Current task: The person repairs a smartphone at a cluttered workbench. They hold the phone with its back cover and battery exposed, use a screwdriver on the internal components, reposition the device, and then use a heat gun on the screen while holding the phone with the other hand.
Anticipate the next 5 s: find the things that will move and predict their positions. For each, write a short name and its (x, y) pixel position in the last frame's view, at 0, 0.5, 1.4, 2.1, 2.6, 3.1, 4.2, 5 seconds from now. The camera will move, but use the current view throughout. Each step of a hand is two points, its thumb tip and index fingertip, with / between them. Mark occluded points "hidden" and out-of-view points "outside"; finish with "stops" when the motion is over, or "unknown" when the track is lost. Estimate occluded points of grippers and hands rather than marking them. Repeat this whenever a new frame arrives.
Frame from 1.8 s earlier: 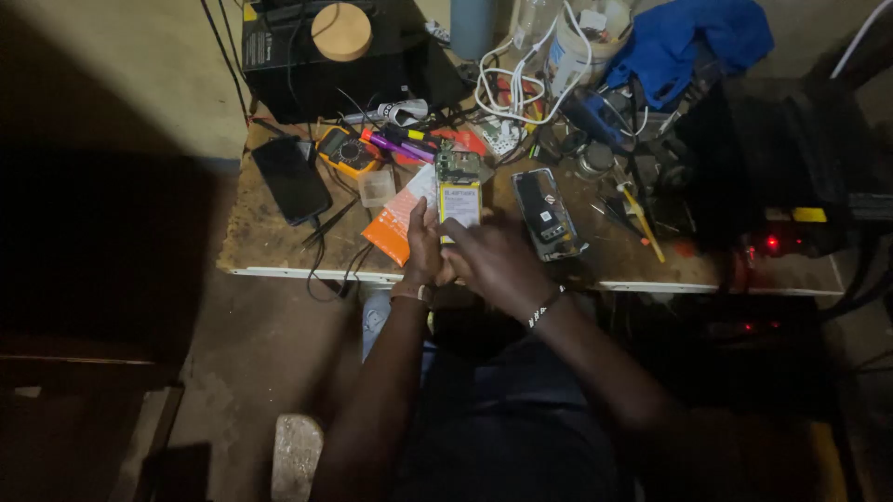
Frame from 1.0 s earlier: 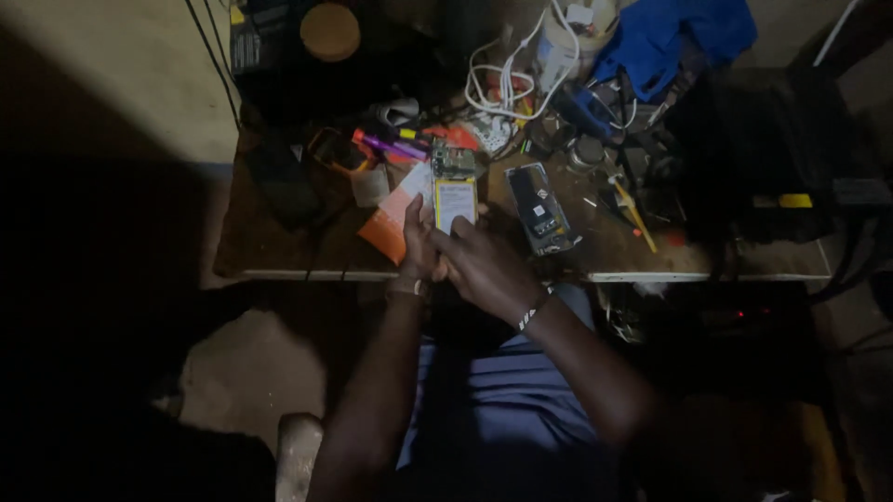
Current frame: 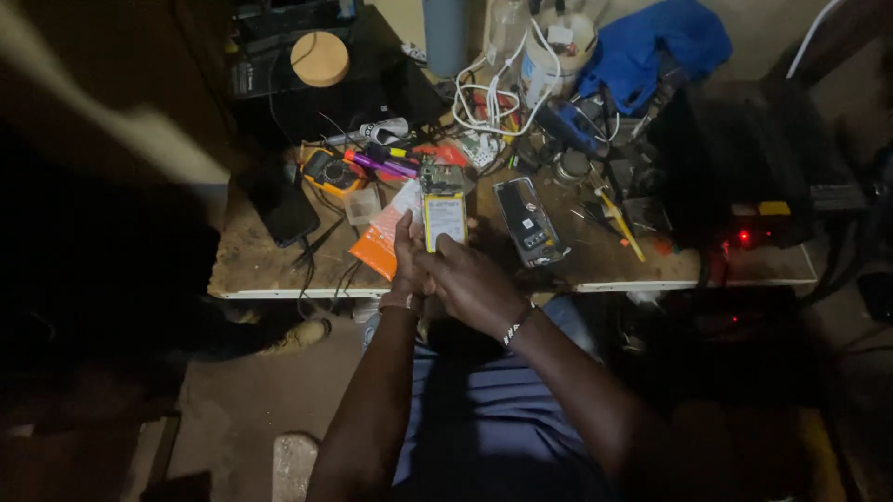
green-handled screwdriver: hidden hidden hidden hidden (444, 263) hidden (699, 170) (574, 235)
left hand: (409, 207)/(444, 210) (409, 210)/(440, 210) (418, 210)/(437, 232) (422, 219)/(438, 226) (420, 213)/(421, 229) (440, 242)/(428, 221) (435, 215)/(463, 217) (437, 213)/(471, 215)
right hand: (437, 281)/(420, 271) (439, 280)/(424, 269) (435, 260)/(426, 238) (437, 263)/(423, 226) (457, 270)/(426, 245) (435, 267)/(421, 239) (710, 188)/(710, 165) (581, 227)/(574, 230)

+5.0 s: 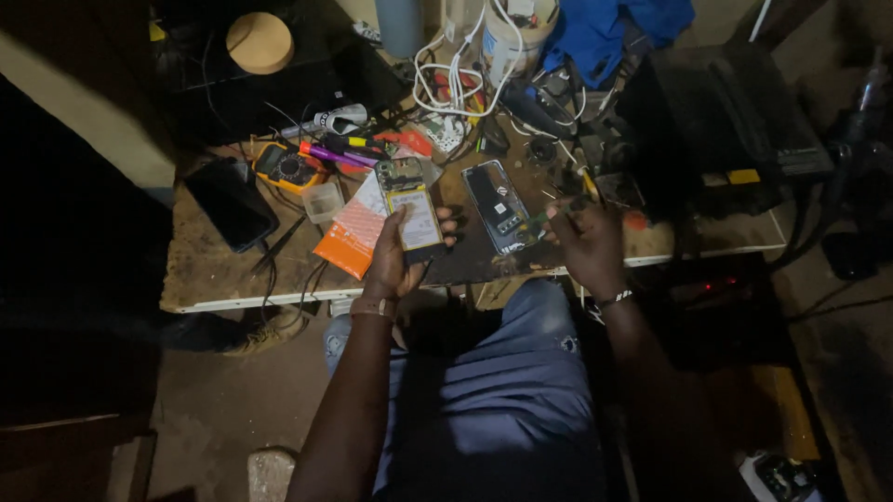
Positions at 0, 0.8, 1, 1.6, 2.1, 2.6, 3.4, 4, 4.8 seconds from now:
left hand: (401, 204)/(438, 204) (390, 201)/(434, 201) (391, 202)/(434, 202) (392, 205)/(435, 203) (389, 202)/(433, 202) (388, 204)/(433, 203) (383, 202)/(432, 199) stops
right hand: (552, 210)/(546, 213) (550, 231)/(544, 218) (537, 235)/(528, 226) (526, 234)/(532, 235) (534, 245)/(536, 236) (529, 232)/(533, 235) (539, 229)/(541, 236) (530, 242)/(530, 228) (528, 244)/(519, 224)

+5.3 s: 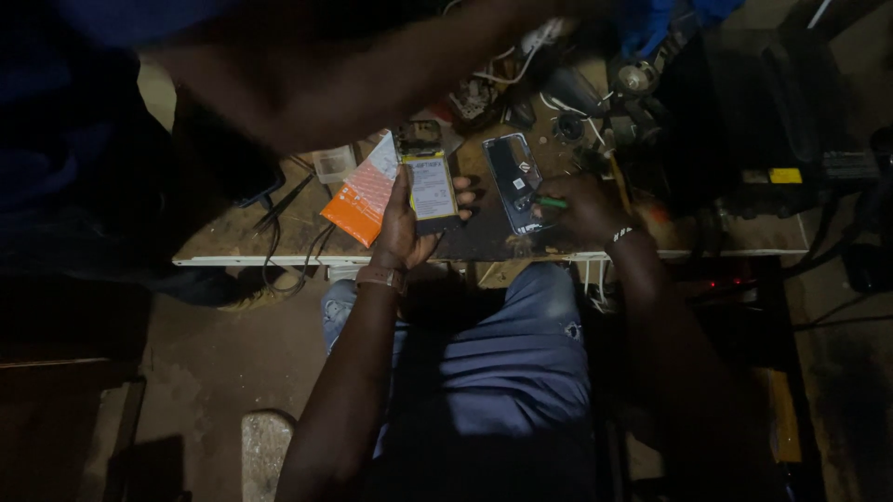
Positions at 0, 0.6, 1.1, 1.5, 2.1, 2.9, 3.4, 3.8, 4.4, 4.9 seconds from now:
green-handled screwdriver: (551, 202) (561, 198) (562, 191) (525, 204) (529, 207) (535, 212) (531, 210) (501, 204) (491, 205) (491, 203)
left hand: (399, 165)/(452, 168) (399, 162)/(452, 166) (400, 167)/(452, 168) (399, 165)/(451, 168) (386, 163)/(448, 163) (385, 168)/(446, 165) (385, 165)/(451, 163) (382, 163)/(455, 164) (376, 161)/(455, 164) (389, 155)/(456, 163)
right hand: (546, 215)/(533, 202) (550, 206)/(554, 203) (538, 203)/(546, 188) (510, 209)/(525, 216) (577, 200)/(580, 165) (525, 208)/(519, 203) (544, 199)/(527, 204) (507, 192)/(492, 204) (487, 192)/(475, 201) (488, 191)/(477, 201)

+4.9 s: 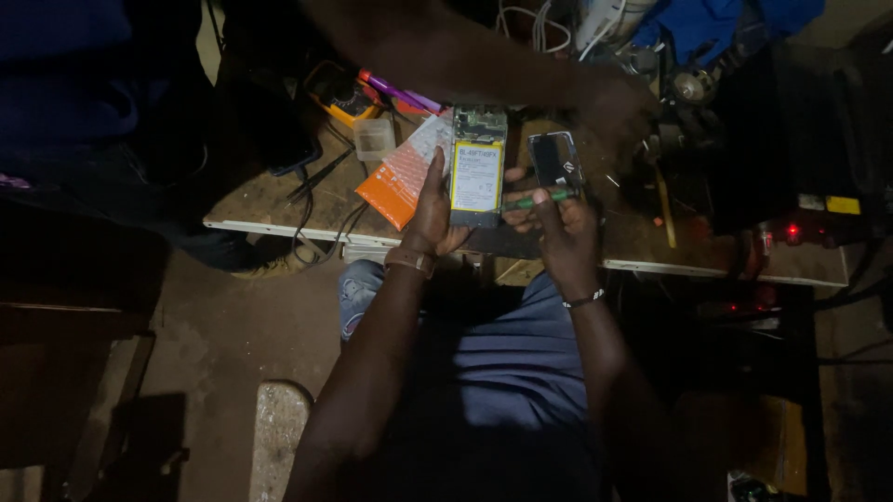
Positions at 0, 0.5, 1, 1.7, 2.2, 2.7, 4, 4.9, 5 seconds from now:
green-handled screwdriver: (534, 201) (534, 200) (508, 213) (513, 205) (503, 198) hidden hidden (615, 217) (612, 218)
left hand: (440, 140)/(505, 155) (435, 143)/(502, 156) (430, 146)/(488, 159) (428, 148)/(486, 155) (425, 142)/(488, 150) (429, 144)/(482, 149) (434, 145)/(482, 158) (448, 148)/(505, 161) (447, 147)/(504, 160)
right hand: (534, 188)/(519, 196) (526, 187)/(512, 202) (494, 214)/(490, 197) (499, 208)/(490, 185) (500, 200)/(481, 178) (481, 211)/(478, 171) (493, 184)/(497, 176) (597, 223)/(593, 214) (592, 224)/(590, 214)

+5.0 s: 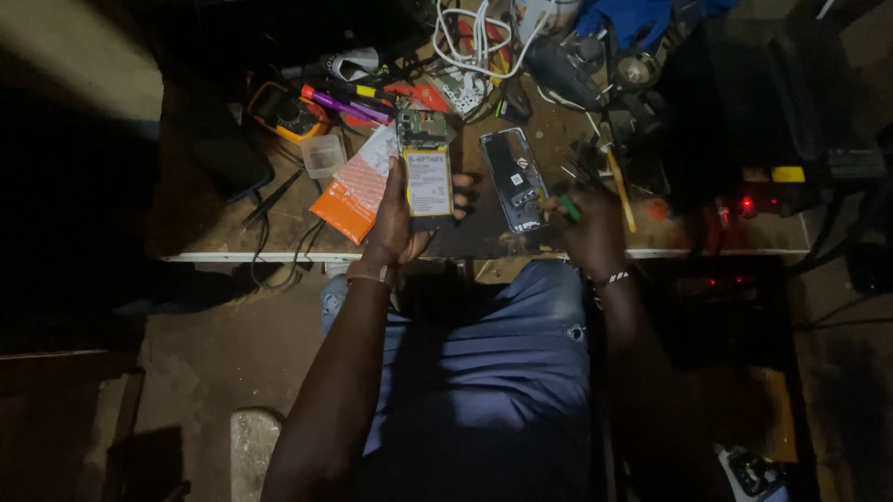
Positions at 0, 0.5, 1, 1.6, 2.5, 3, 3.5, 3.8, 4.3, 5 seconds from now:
green-handled screwdriver: (568, 208) (554, 209) (553, 210) (543, 204) (548, 205) (560, 199) (545, 202) (543, 205) (549, 204) (525, 212)
right hand: (550, 215)/(546, 206) (539, 211)/(544, 210) (541, 211)/(544, 211) (535, 213)/(535, 209) (535, 215)/(537, 211) (548, 211)/(546, 206) (532, 215)/(529, 208) (533, 210)/(532, 207) (545, 217)/(540, 210) (514, 215)/(513, 215)

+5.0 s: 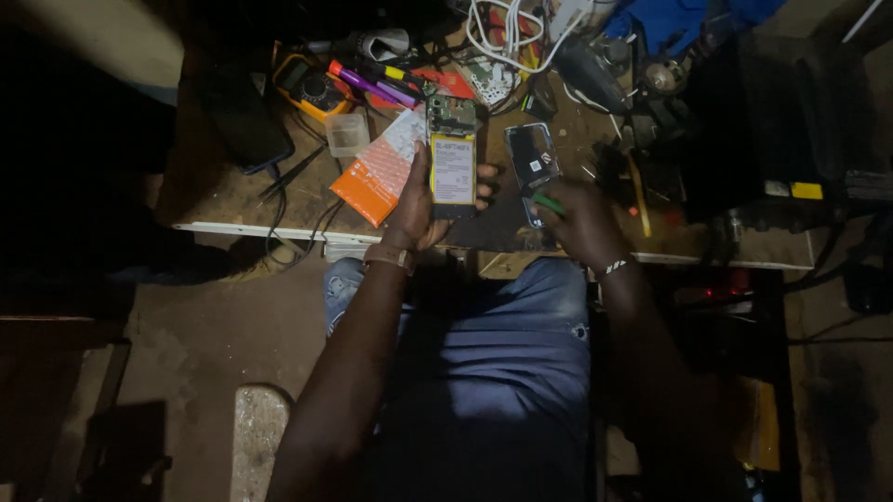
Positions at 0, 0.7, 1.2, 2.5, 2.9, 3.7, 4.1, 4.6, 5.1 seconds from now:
green-handled screwdriver: (548, 204) (578, 191) (577, 190) (549, 166) (549, 163) (545, 163) (545, 163) (519, 196) (503, 206)
left hand: (418, 140)/(478, 150) (415, 139)/(479, 150) (416, 139)/(480, 151) (423, 141)/(495, 163) (420, 139)/(495, 159) (417, 138)/(492, 159) (416, 138)/(494, 160) (406, 138)/(489, 147) (400, 139)/(488, 147)
right hand: (536, 205)/(536, 206) (560, 190)/(576, 218) (563, 190)/(571, 214) (556, 162)/(545, 166) (552, 161)/(544, 162) (547, 159)/(544, 158) (545, 160)/(543, 159) (512, 191)/(512, 184) (499, 207)/(492, 202)

